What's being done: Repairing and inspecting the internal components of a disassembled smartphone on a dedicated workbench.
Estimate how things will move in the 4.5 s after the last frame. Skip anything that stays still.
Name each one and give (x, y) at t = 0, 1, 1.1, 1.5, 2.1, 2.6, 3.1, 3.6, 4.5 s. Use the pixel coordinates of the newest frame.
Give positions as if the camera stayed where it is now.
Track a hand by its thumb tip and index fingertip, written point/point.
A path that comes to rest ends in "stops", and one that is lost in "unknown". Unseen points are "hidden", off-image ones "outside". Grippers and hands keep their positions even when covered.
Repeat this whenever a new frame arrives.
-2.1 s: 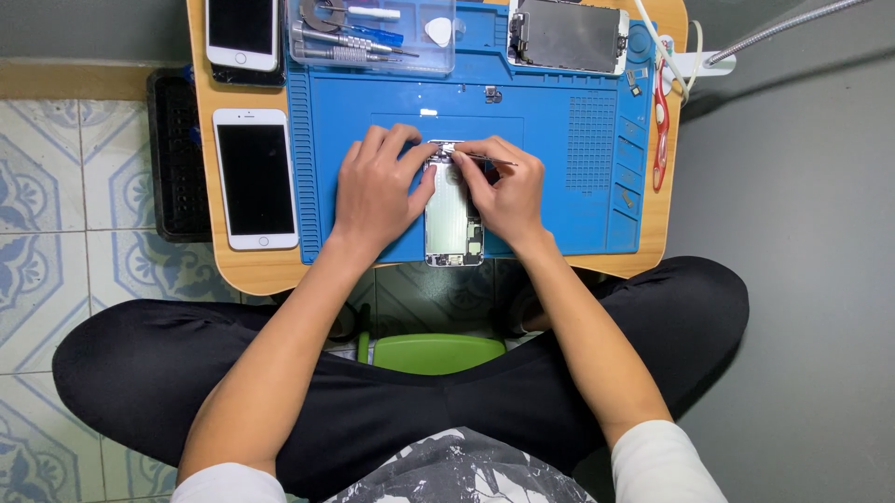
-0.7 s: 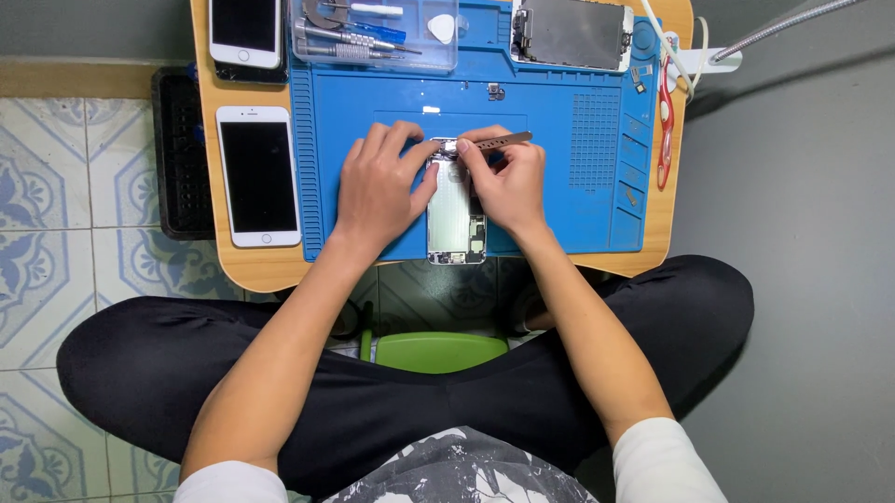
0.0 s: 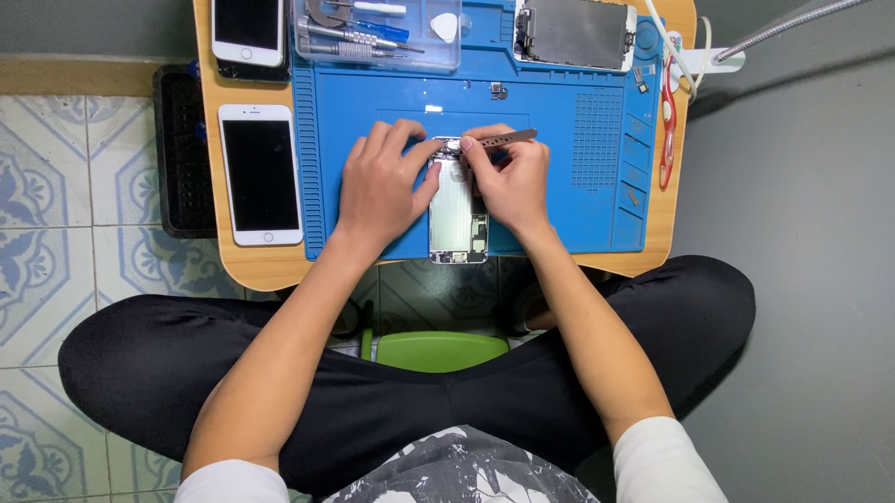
curved metal tweezers: (496, 140) (498, 152) (493, 157) (489, 160) (490, 152) (487, 152) (490, 161) (502, 154) (472, 191)
right hand: (469, 138)/(460, 139) (475, 146)/(475, 142) (472, 151)/(467, 148) (466, 153)/(461, 151) (469, 148)/(461, 147) (467, 146)/(461, 148) (465, 159)/(458, 159) (475, 150)/(467, 149) (467, 180)/(460, 188)

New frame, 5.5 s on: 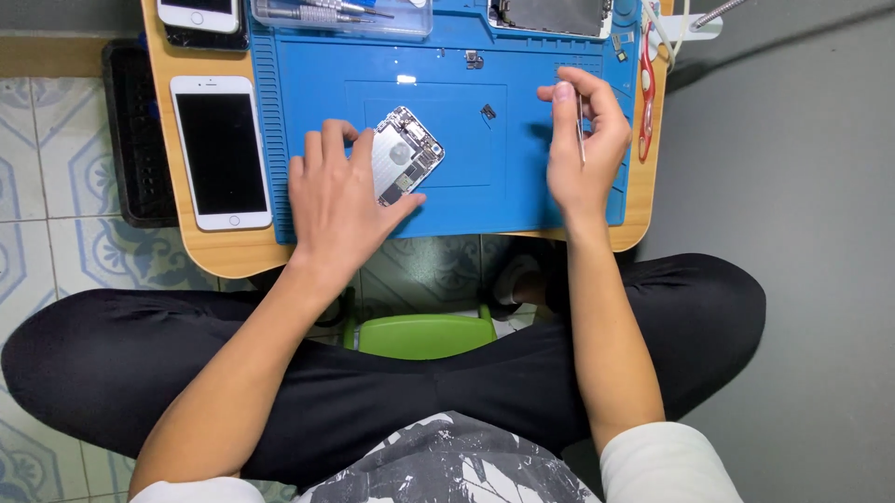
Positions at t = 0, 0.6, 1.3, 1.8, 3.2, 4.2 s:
opened smartphone chassis: (390, 168) (382, 146) (389, 116) (398, 166) (418, 184) (417, 186)
curved metal tweezers: (580, 127) (579, 140) (552, 144) (561, 142) (477, 144) (474, 144)
small black phone component: (488, 113) (488, 113) (488, 113) (488, 113) (442, 124) hidden
left hand: (424, 196)/(367, 141) (403, 174)/(384, 109) (391, 113)/(399, 84) (388, 139)/(382, 101) (406, 145)/(414, 139) (413, 150)/(431, 140)
right hand: (565, 87)/(558, 72) (570, 109)/(570, 106) (537, 116)/(531, 108) (542, 114)/(542, 95) (453, 122)/(455, 130) (447, 126)/(451, 127)

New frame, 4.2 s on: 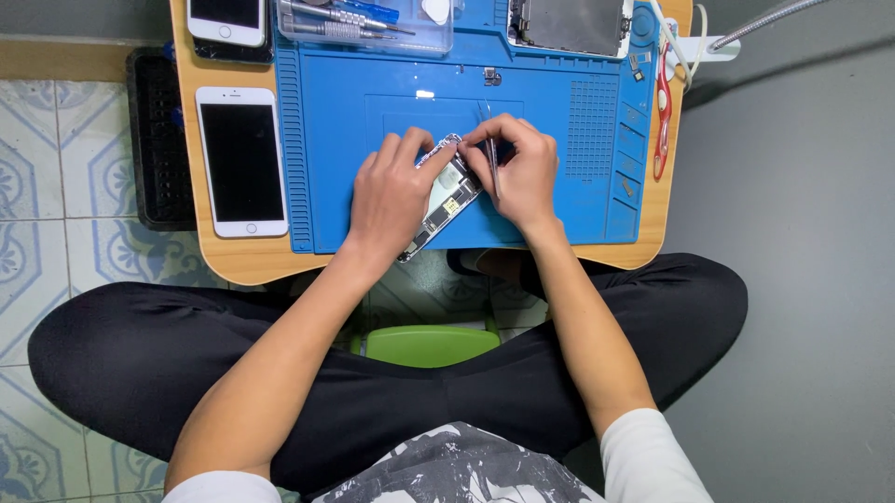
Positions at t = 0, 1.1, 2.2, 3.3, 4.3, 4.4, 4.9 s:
curved metal tweezers: (492, 158) (492, 154) (493, 151) (557, 228) stops
right hand: (466, 139)/(470, 141) (469, 138)/(471, 137) (471, 130)/(476, 119) (540, 217)/(543, 221) stops

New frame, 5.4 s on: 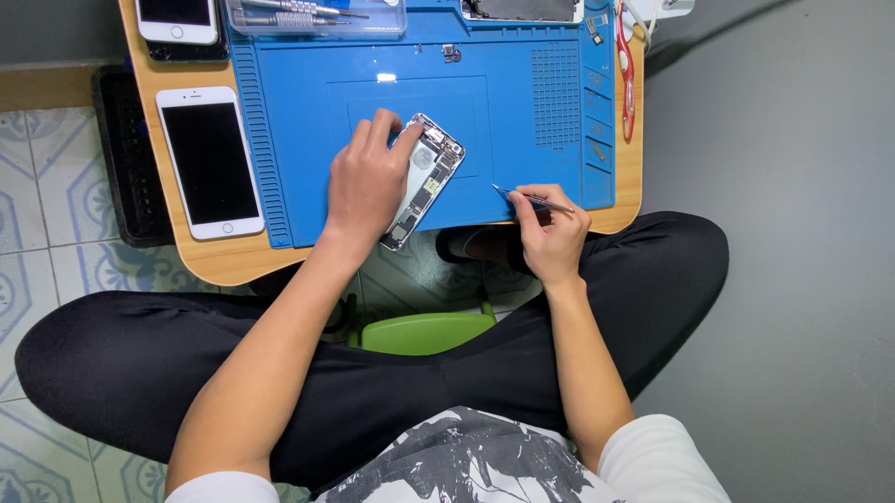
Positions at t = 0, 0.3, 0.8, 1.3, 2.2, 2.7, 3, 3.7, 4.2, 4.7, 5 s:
curved metal tweezers: (534, 200) (535, 200) (527, 161) (490, 109) (485, 119) (467, 143) (461, 151) (462, 153) (462, 153) (487, 132) (526, 99)
right hand: (517, 190)/(518, 195) (519, 190)/(518, 194) (503, 153)/(500, 161) (461, 111)/(457, 119) (465, 118)/(462, 124) (450, 135)/(445, 138) (445, 141)/(439, 143) (445, 145)/(437, 144) (446, 145)/(438, 144) (473, 122)/(467, 123) (526, 104)/(525, 84)

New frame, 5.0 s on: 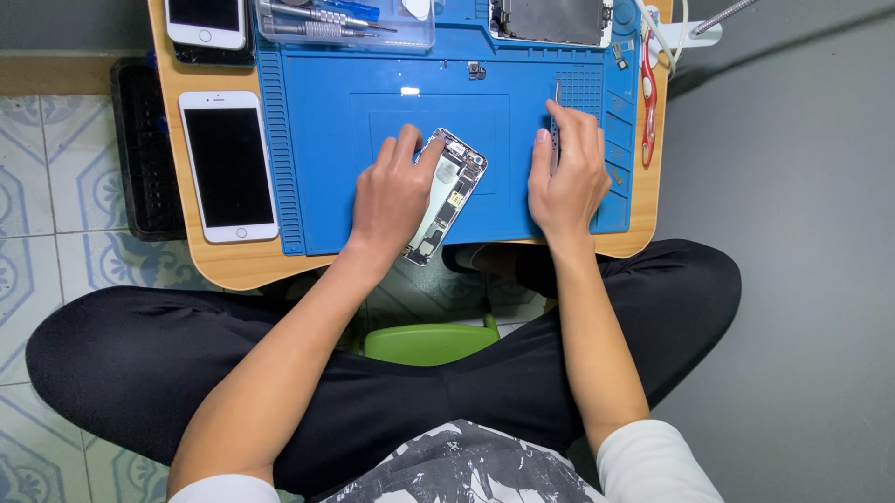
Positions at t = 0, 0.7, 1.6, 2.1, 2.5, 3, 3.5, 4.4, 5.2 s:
curved metal tweezers: (555, 129) (543, 113) stops
blue-handled screwdriver: (350, 8) (350, 8) outside (523, 90) (520, 94) (492, 115) (470, 121) (463, 126) (455, 128)
right hand: (548, 127)/(549, 106) (526, 103)/(525, 79) outside (522, 84)/(522, 78) (511, 101)/(523, 65) (483, 123)/(502, 90) (462, 130)/(475, 99) (457, 131)/(465, 105) (456, 127)/(457, 114)

